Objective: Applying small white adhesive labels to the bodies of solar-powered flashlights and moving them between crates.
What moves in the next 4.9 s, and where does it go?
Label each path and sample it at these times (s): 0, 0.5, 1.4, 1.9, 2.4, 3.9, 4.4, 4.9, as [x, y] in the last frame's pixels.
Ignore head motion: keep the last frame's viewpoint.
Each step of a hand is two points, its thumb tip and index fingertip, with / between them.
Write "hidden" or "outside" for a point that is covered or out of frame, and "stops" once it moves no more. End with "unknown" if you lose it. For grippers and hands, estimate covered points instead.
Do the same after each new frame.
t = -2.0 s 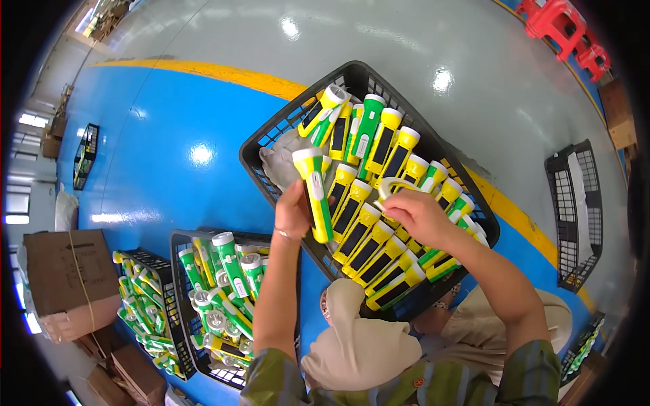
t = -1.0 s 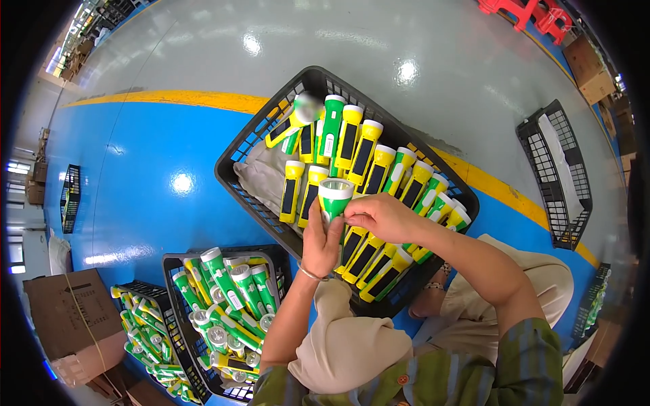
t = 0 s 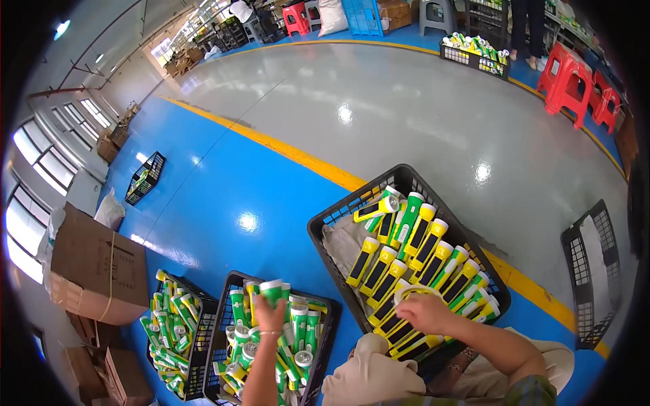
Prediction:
roll of white adhesive labels: [416, 296] [429, 265] [405, 289] [421, 276] [420, 288] [406, 286] [405, 285] [415, 279]
green and yellow flashlight: [362, 262] [362, 262] [395, 287] [392, 287] [280, 307] hidden hidden hidden
green and yellow flashlight: [377, 271] [377, 271] [377, 271] [377, 271] [377, 271] [401, 274] [396, 276] [397, 281]
left hand: [284, 300]/[270, 298] [338, 284]/[327, 268] [400, 294]/[399, 268] [400, 294]/[392, 273] [290, 298]/[272, 289] [400, 293]/[396, 263] [397, 298]/[390, 264] [397, 291]/[389, 269]
right hand: [398, 316]/[400, 316] [422, 280]/[424, 278] [409, 293]/[407, 292] [404, 291]/[411, 288] [398, 312]/[400, 309] [410, 291]/[409, 289] [407, 294]/[406, 290] [408, 290]/[414, 287]

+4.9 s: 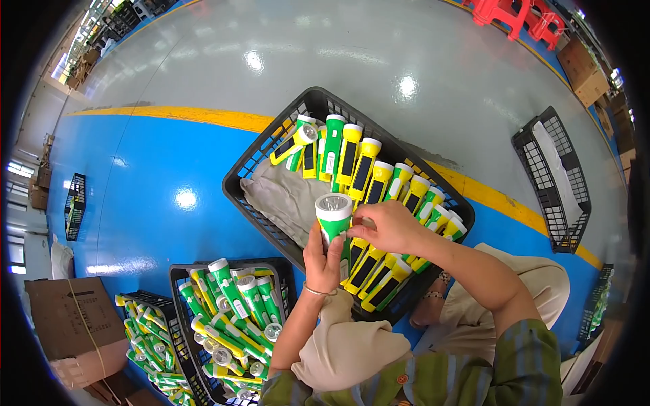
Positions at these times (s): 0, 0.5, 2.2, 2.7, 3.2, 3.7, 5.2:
roll of white adhesive labels: [359, 218] [348, 227] [345, 225] [344, 246] [343, 245] [345, 244] [362, 206]
green and yellow flashlight: [335, 231] [319, 246] hidden hidden hidden hidden hidden
green and yellow flashlight: hidden hidden [318, 235] [332, 239] [329, 244] [332, 247] hidden
green and yellow flashlight: [356, 254] [356, 254] [356, 254] hidden hidden hidden [341, 240]
left hand: [341, 237]/[324, 214] [322, 240]/[315, 228] [324, 227]/[321, 211] [348, 252]/[327, 215] [347, 257]/[322, 216] [341, 252]/[325, 220] [343, 244]/[330, 225]
right hand: [354, 233]/[360, 227] [348, 253]/[349, 249] [357, 233]/[355, 229] [353, 250]/[352, 246] [354, 247]/[353, 244] [349, 249]/[354, 246] [356, 231]/[356, 227]

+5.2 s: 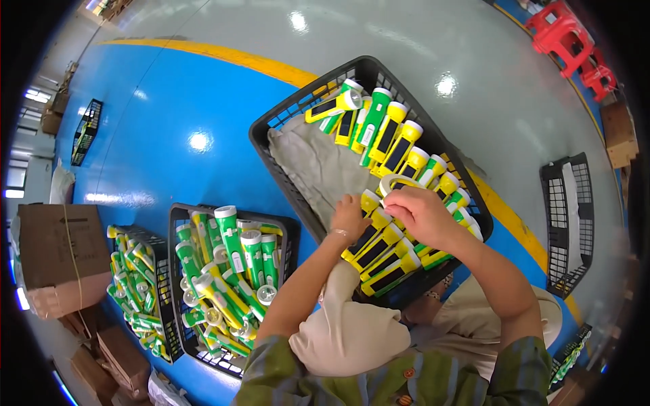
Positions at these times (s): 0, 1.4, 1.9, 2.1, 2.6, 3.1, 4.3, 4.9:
roll of white adhesive labels: [400, 186] [392, 204] [405, 201] [391, 207] [389, 212] [410, 195] [413, 195] [390, 236]
green and yellow flashlight: [362, 215] [372, 200] [370, 219] [344, 218] [189, 265] hidden hidden hidden
green and yellow flashlight: [367, 235] [367, 235] [367, 235] [367, 235] [367, 235] [371, 230] [395, 216] [236, 221]
left hand: [360, 220]/[351, 198] [373, 215]/[358, 186] [379, 223]/[367, 200] [354, 215]/[346, 198] [194, 249]/[191, 252] [372, 244]/[365, 219] [378, 224]/[374, 198] [241, 204]/[239, 203]
right hand: [387, 210]/[388, 206] [381, 218]/[386, 215] [387, 221]/[392, 216] [374, 231]/[376, 225] [386, 237]/[388, 234] [398, 215]/[400, 209] [386, 219]/[397, 215] [377, 270]/[379, 269]

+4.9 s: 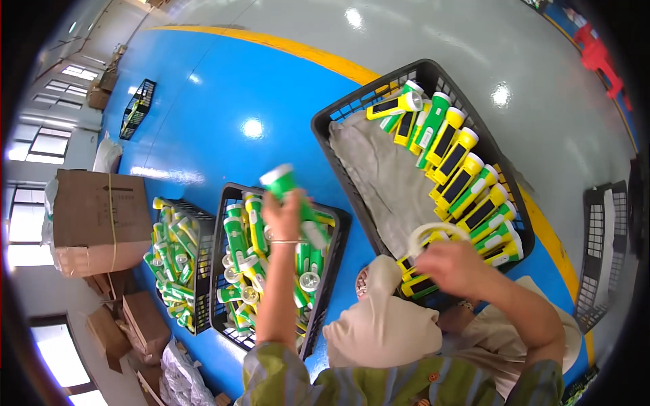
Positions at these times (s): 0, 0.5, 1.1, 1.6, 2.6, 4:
roll of white adhesive labels: [437, 236] [471, 180] [469, 172] [447, 202] [443, 208] [516, 191]
green and yellow flashlight: [432, 121] [432, 121] [426, 143] [450, 183] [399, 211] hidden
left hand: [294, 191]/[291, 191] [311, 172]/[295, 151] [432, 156]/[425, 136] [439, 212]/[437, 167] [406, 213]/[404, 196] [425, 254]/[425, 239]
right hand: [420, 269]/[422, 268] [467, 198]/[469, 196] [474, 185]/[474, 181] [453, 213]/[449, 207] [421, 238]/[421, 233] [507, 210]/[508, 209]

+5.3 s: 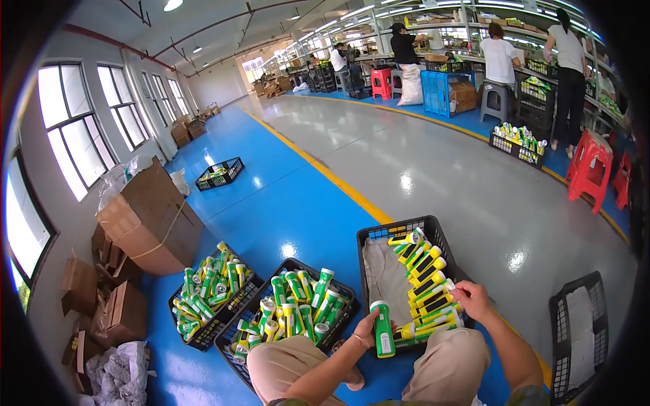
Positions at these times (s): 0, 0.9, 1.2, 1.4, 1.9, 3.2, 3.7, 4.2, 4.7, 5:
roll of white adhesive labels: [453, 289] [427, 282] [407, 284] [401, 294] [398, 299] [407, 297] [408, 300] [423, 300] [412, 292] [411, 297]
green and yellow flashlight: [382, 329] [383, 297] [387, 291] [391, 295] [392, 298] [385, 311] [254, 333] hidden hidden hidden
green and yellow flashlight: [409, 314] [409, 314] [409, 314] [409, 314] [409, 314] [409, 314] [409, 314] [389, 322] [396, 277] [407, 279]
left hand: [379, 308]/[388, 314] [383, 284]/[387, 287] [392, 291]/[390, 276] [395, 303]/[391, 277] [389, 310]/[391, 282] [391, 305]/[385, 298] [260, 320]/[244, 316] [386, 342]/[390, 327] [395, 293]/[396, 291] [403, 310]/[399, 289]
right hand: [453, 291]/[454, 290] [424, 288]/[424, 287] [407, 288]/[408, 286] [404, 298]/[403, 296] [401, 304]/[398, 301] [401, 307]/[403, 304] [404, 311]/[405, 308] [421, 308]/[423, 306] [415, 299]/[416, 298] [411, 304]/[411, 302]

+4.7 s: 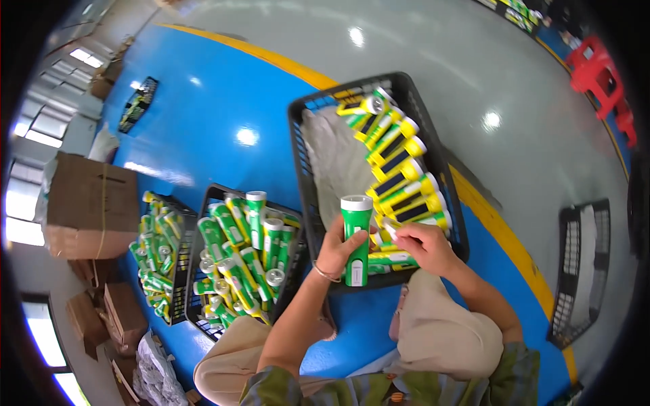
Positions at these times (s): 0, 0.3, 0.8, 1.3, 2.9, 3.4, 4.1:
roll of white adhesive labels: [392, 230] [390, 240] [388, 249] [402, 235] [409, 240] [412, 236] [416, 238]
green and yellow flashlight: [356, 241] [381, 233] [398, 232] [399, 240] hidden hidden hidden
green and yellow flashlight: hidden hidden hidden hidden [377, 246] [395, 239] [386, 254]
left hand: [363, 234]/[365, 221] [380, 253]/[369, 218] [387, 260]/[377, 222] [380, 255]/[368, 232] [384, 253]/[375, 232] [395, 261]/[380, 223] [388, 262]/[383, 241]
right hand: [398, 244]/[398, 240] [392, 254]/[391, 249] [392, 254]/[393, 251] [389, 254]/[397, 247] [408, 254]/[409, 250] [397, 255]/[398, 251] [397, 260]/[402, 254]

